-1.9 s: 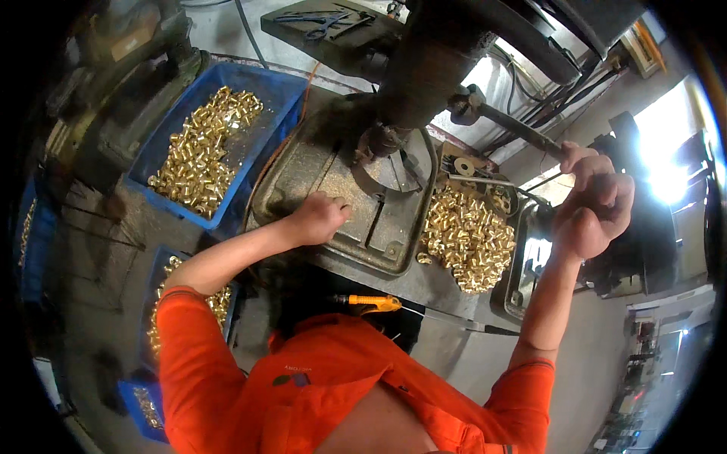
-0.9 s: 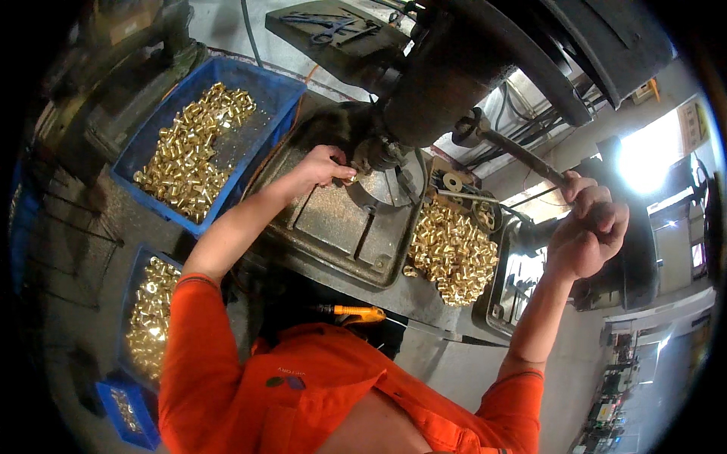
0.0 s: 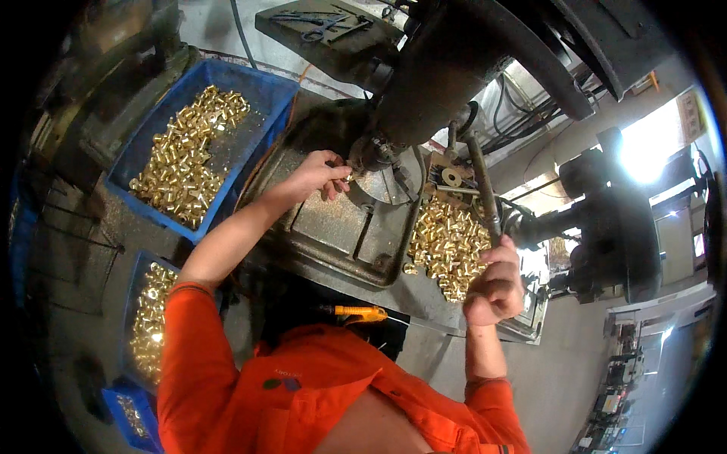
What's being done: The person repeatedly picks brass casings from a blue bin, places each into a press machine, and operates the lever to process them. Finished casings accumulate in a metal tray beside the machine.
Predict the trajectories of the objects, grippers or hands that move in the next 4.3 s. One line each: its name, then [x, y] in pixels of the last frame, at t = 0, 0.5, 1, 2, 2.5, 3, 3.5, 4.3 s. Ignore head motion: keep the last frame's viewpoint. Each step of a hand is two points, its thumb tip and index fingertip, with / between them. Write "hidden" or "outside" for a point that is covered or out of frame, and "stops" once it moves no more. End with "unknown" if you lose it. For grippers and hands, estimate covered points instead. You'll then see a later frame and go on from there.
metal press lever: [485, 193] [536, 141] [498, 192] [572, 191] [601, 193] [544, 161] [530, 152] [537, 153]
brass casing: [349, 177] [350, 176] [349, 178] [366, 199] hidden hidden hidden hidden
left hand: [349, 169]/[344, 169] [342, 181]/[351, 169] [335, 180]/[351, 170] [352, 202]/[362, 194] [412, 274]/[418, 273] [414, 279]/[418, 276] [372, 253]/[386, 230] [246, 163]/[251, 157]
right hand: [483, 288]/[495, 291] [603, 177]/[617, 191] [506, 283]/[515, 283] [593, 180]/[605, 187] [593, 194]/[605, 191] [582, 211]/[603, 208] [596, 205]/[604, 204] [606, 211]/[610, 211]

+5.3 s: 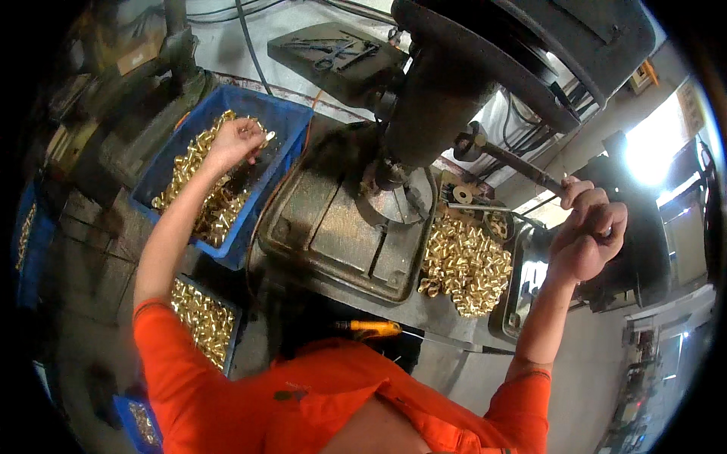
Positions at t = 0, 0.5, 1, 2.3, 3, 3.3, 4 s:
metal press lever: [532, 174] [538, 147] [526, 186] [536, 151] [505, 203] [488, 213] [554, 171]
brass casing: [267, 137] [365, 199] [365, 196] [363, 203] [360, 196] [360, 195] [379, 230]
left hand: [265, 137]/[261, 140] [365, 192]/[359, 192] [366, 188]/[357, 190] [364, 196]/[360, 197] [360, 202]/[363, 193] [359, 201]/[362, 192] [373, 237]/[375, 227]
right hand: [582, 223]/[597, 227] [599, 170]/[612, 167] [564, 243]/[581, 252] [598, 171]/[610, 176] [522, 282]/[530, 289] [480, 322]/[490, 304] [582, 171]/[599, 180]

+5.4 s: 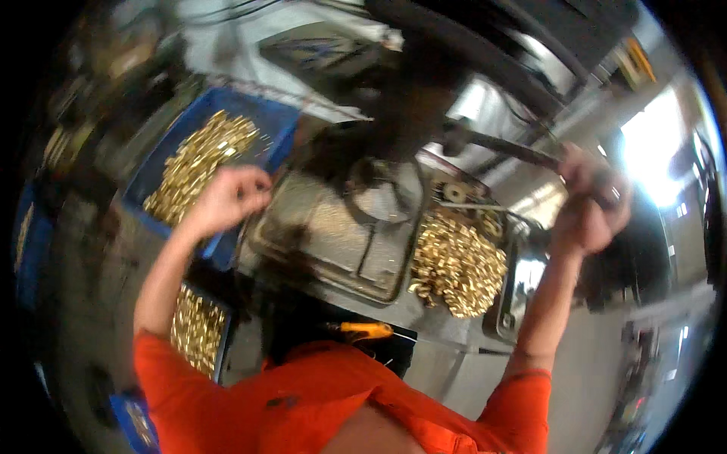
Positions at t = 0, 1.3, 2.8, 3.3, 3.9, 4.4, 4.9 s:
metal press lever: [525, 154] [542, 160] [554, 178] [553, 176] [550, 178] [544, 175] [517, 156]
left hand: [266, 199]/[267, 190] [211, 201]/[207, 190] [223, 188]/[227, 191] [231, 181]/[230, 177] [212, 196]/[205, 183] [212, 176]/[207, 170] [335, 216]/[341, 226]
right hand: [586, 183]/[600, 186] [554, 191]/[578, 182] [536, 192]/[557, 189] [534, 191]/[557, 190] [532, 194]/[555, 192] [531, 191]/[554, 188] [563, 199]/[582, 193]

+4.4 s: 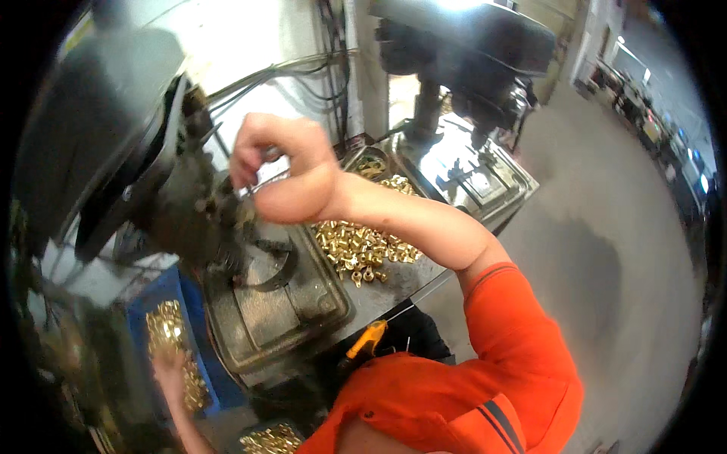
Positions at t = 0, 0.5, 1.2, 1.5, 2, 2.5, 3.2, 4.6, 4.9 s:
metal press lever: [252, 170] [239, 176] [238, 164] [241, 164] [258, 216] [282, 224] [240, 177] [272, 224] [282, 227]
brass casing: hidden [265, 307] [258, 280] [256, 277] [255, 276] [256, 279] [247, 280] stops
left hand: [177, 352]/[172, 351] [253, 303]/[265, 303] [248, 282]/[255, 282] [248, 278]/[252, 278] [247, 275]/[246, 276] [247, 278]/[249, 280] [249, 285]/[241, 279] stops
right hand: [267, 186]/[265, 169] [293, 155]/[292, 133] [290, 135]/[288, 108] [295, 135]/[288, 107] [319, 263]/[346, 243] [344, 295]/[365, 278] [292, 175]/[296, 162] [340, 298]/[359, 271] [338, 303]/[360, 280]

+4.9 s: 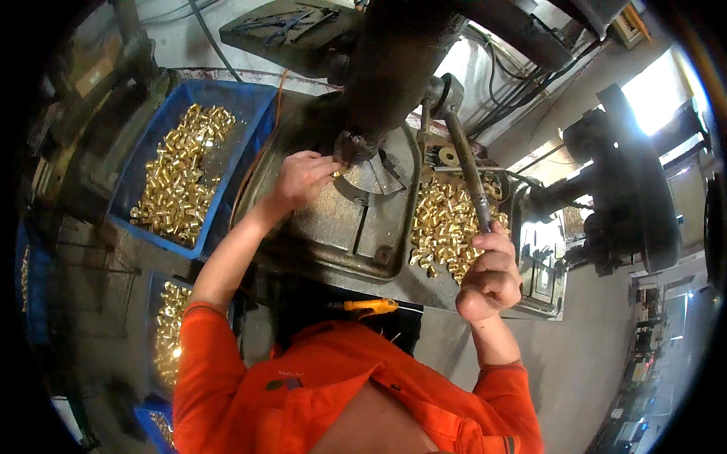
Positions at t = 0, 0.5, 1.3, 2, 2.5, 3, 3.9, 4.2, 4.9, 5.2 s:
metal press lever: [474, 182] [537, 113] [541, 117] [522, 113] [526, 114] [526, 116] [522, 115] [525, 120] [520, 124] [519, 122]
brass casing: hidden hidden hidden hidden hidden hidden [316, 231] [321, 231] [333, 230] [332, 230]
left hand: [333, 177]/[338, 165] [332, 187]/[338, 174] [424, 234]/[434, 232] [216, 144]/[219, 129] [203, 142]/[203, 141] [202, 149]/[204, 147] [314, 226]/[315, 224] [332, 223]/[333, 220] [333, 232]/[334, 223] [325, 223]/[328, 216]
right hand: [468, 291]/[483, 284] [592, 132]/[607, 147] [593, 142]/[600, 144] [609, 165]/[620, 164] [611, 152]/[618, 167] [612, 167]/[618, 167] [589, 169]/[612, 164] [587, 175]/[607, 166] [588, 186]/[608, 178] [585, 182]/[606, 174]

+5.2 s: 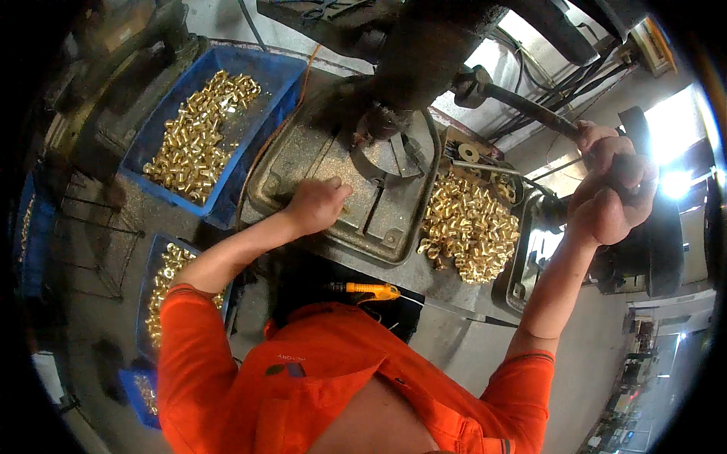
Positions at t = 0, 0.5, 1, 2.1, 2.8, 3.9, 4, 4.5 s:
metal press lever: [545, 117] [544, 116] [546, 118] [551, 108] [552, 104] [519, 146] [545, 127] [531, 147]
brass casing: [345, 208] [337, 203] [339, 203] [349, 155] [362, 149] stops
left hand: [339, 199]/[343, 193] [320, 195]/[329, 182] [339, 212]/[336, 194] [351, 161]/[348, 150] [363, 141]/[355, 145] [355, 142]/[352, 140] [356, 144]/[351, 136] [358, 154]/[362, 145]
right hand: [603, 184]/[624, 178] [605, 188]/[624, 177] [606, 183]/[628, 181] [622, 168]/[640, 163] [633, 153]/[643, 156] [563, 223]/[559, 245] [603, 182]/[611, 204] [566, 217]/[581, 236]

